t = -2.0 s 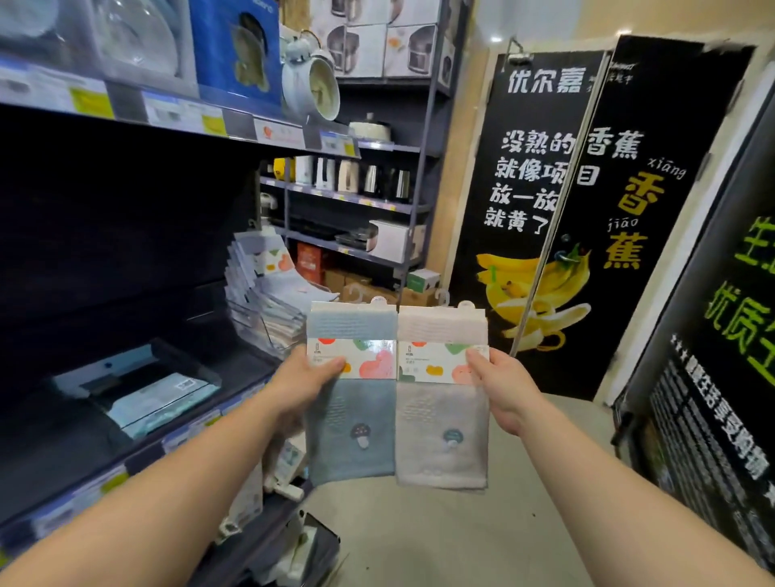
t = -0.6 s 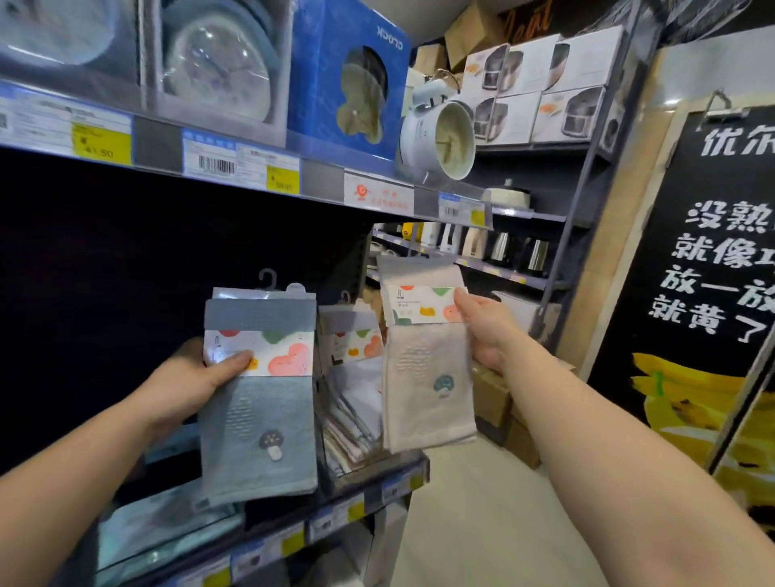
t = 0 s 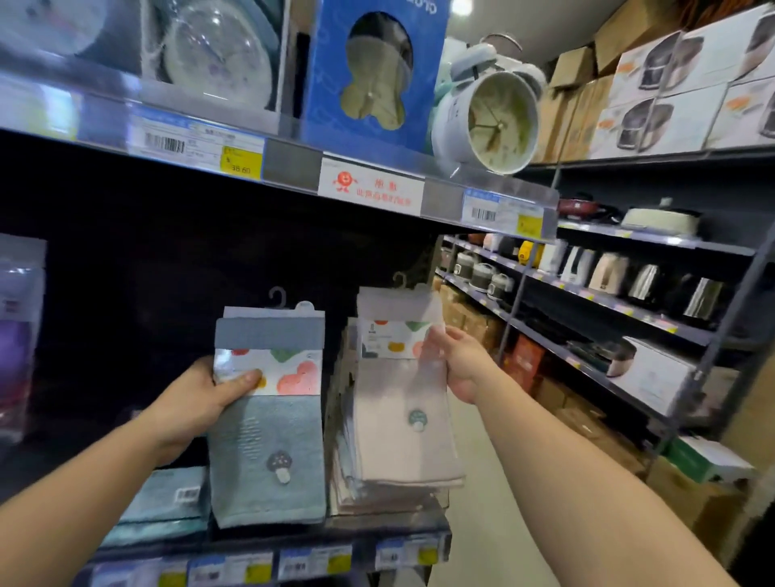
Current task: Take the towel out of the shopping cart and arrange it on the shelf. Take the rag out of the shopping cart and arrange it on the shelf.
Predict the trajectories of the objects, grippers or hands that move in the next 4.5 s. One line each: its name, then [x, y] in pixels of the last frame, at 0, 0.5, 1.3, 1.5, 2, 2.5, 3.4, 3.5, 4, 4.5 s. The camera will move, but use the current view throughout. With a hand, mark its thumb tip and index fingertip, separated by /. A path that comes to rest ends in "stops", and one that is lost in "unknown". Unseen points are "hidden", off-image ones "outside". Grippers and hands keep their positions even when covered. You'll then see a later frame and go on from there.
blue towel with mushroom motif: [269, 418] [284, 420] [307, 404] [320, 389] [385, 344] [411, 384] [399, 396] [398, 396] [392, 398] [371, 408]
beige towel with mushroom motif: [403, 387] [391, 396] [397, 401] [402, 409] [402, 409] hidden hidden hidden hidden hidden
left hand: [261, 370]/[261, 364] [261, 377]/[258, 371] [289, 358]/[279, 345] [301, 342]/[287, 326] [357, 361]/[355, 358] [392, 402]/[371, 386] [386, 432]/[372, 431] [385, 431]/[372, 432] [331, 419]/[288, 405] outside
right hand: [428, 330]/[420, 337] [407, 360]/[407, 352] [373, 336]/[379, 332] [329, 343]/[329, 332] [404, 279]/[394, 287] [419, 328]/[419, 324] [403, 347]/[415, 335] [403, 346]/[415, 335] [400, 343]/[423, 327] [114, 408]/[167, 366]

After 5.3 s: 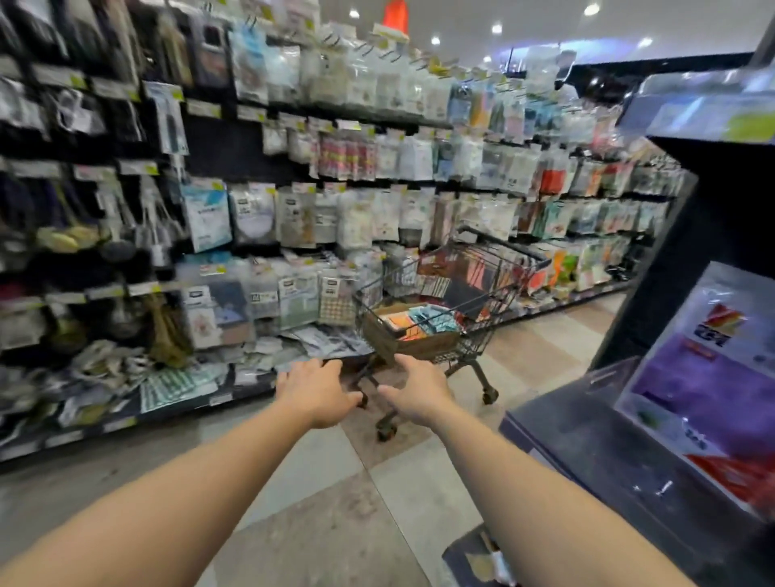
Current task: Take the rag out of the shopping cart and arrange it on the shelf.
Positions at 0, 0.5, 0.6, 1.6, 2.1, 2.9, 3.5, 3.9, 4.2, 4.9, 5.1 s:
light-blue packet with dark rag: [438, 317] [438, 317] [438, 317] [438, 317] [438, 317] [439, 316] [416, 317] [409, 316] [413, 305] [476, 274] [483, 278]
light-blue packet with dark rag: hidden hidden hidden hidden hidden [425, 311] [435, 315] [427, 319] [433, 303] [492, 277] [495, 284]
left hand: [365, 388]/[339, 365] [389, 315]/[366, 297] [390, 312]/[368, 294] [383, 265]/[373, 258] [409, 270]/[398, 266] [417, 313]/[405, 318] [415, 314]/[411, 314] [407, 314]/[408, 313] [411, 299]/[410, 302] [469, 268]/[471, 272] [476, 274]/[479, 277]
right hand: [376, 381]/[394, 353] [403, 314]/[412, 298] [404, 311]/[413, 296] [405, 277]/[417, 272] [436, 282]/[443, 281] [438, 314]/[448, 320] [428, 312]/[443, 316] [424, 319]/[430, 325] [432, 303]/[436, 306] [489, 280]/[496, 289] [498, 289]/[499, 301]

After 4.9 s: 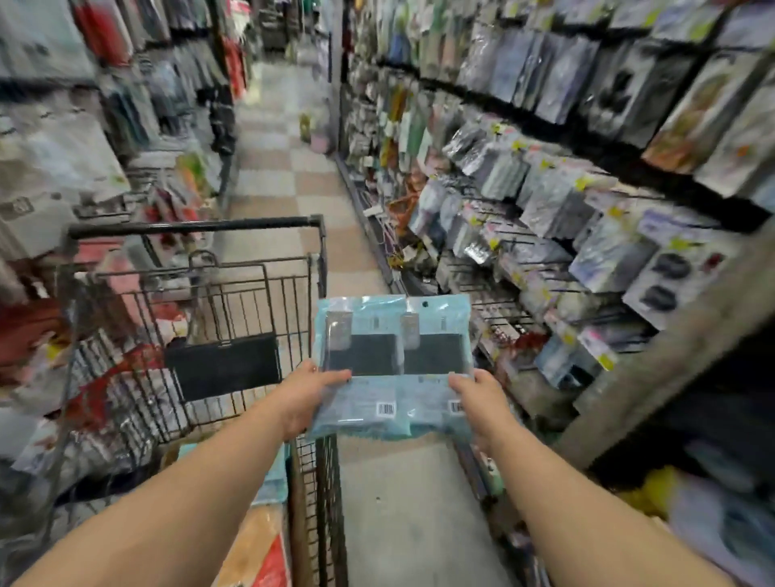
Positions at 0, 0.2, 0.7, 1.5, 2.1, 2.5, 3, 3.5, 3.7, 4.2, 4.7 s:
light-blue packet with dark rag: [360, 366] [473, 400] outside outside outside outside outside outside outside outside outside
light-blue packet with dark rag: [436, 363] [572, 416] outside hidden outside outside outside outside outside outside outside
left hand: [359, 377]/[348, 371] [481, 415]/[467, 404] outside outside outside outside outside outside outside outside outside
right hand: [450, 379]/[455, 376] [600, 427]/[598, 438] outside unknown

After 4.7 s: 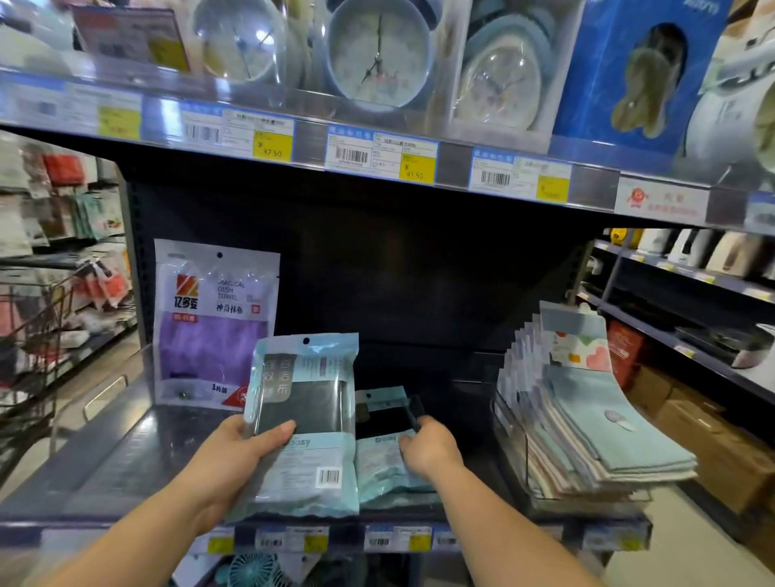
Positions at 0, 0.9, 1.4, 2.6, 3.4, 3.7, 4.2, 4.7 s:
light-blue packet with dark rag: [302, 426] [323, 435] [355, 423] [389, 441] [391, 432] [389, 443] [389, 438] [398, 439]
light-blue packet with dark rag: [390, 444] [395, 442] [409, 444] hidden hidden hidden hidden hidden
left hand: [299, 426]/[270, 422] [320, 438]/[296, 445] [337, 439]/[329, 439] [377, 429]/[352, 419] [370, 439]/[362, 437] [371, 448]/[353, 441] [369, 438]/[343, 419] [259, 406]/[238, 380]
right hand: [404, 433]/[413, 423] [416, 429]/[422, 420] [411, 411]/[405, 419] [419, 428]/[430, 421] [417, 443]/[430, 430] [411, 448]/[425, 435] [415, 436]/[427, 429] [275, 399]/[291, 374]

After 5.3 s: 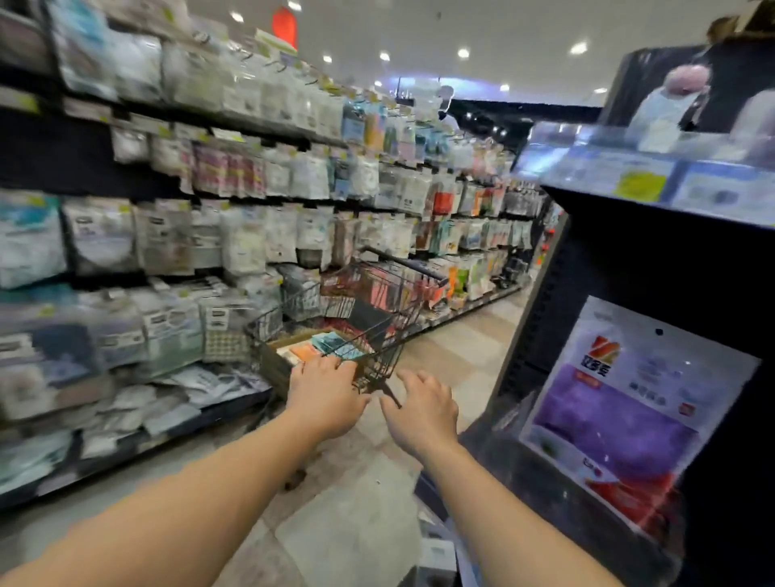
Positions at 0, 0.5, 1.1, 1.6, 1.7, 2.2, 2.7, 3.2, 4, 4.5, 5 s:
light-blue packet with dark rag: [339, 346] [339, 346] [339, 346] [339, 346] [339, 346] [339, 346] [339, 346] [329, 347] [319, 353] [318, 345] [322, 310]
light-blue packet with dark rag: hidden hidden hidden hidden hidden [320, 343] [320, 343] [325, 344] [333, 345] [337, 339] [337, 302]
left hand: [368, 386]/[347, 365] [246, 326]/[236, 312] [268, 301]/[258, 292] [277, 303]/[269, 299] [280, 304]/[272, 301] [292, 314]/[287, 313] [306, 336]/[296, 338] [324, 344]/[311, 354] [322, 348]/[316, 357] [322, 340]/[312, 350] [319, 303]/[308, 314]
right hand: [377, 387]/[390, 365] [266, 327]/[284, 315] [285, 301]/[295, 295] [297, 301]/[306, 297] [300, 301]/[309, 297] [311, 318]/[320, 318] [333, 338]/[339, 340] [337, 342]/[340, 346] [331, 346]/[339, 355] [330, 341]/[334, 349] [329, 310]/[328, 312]

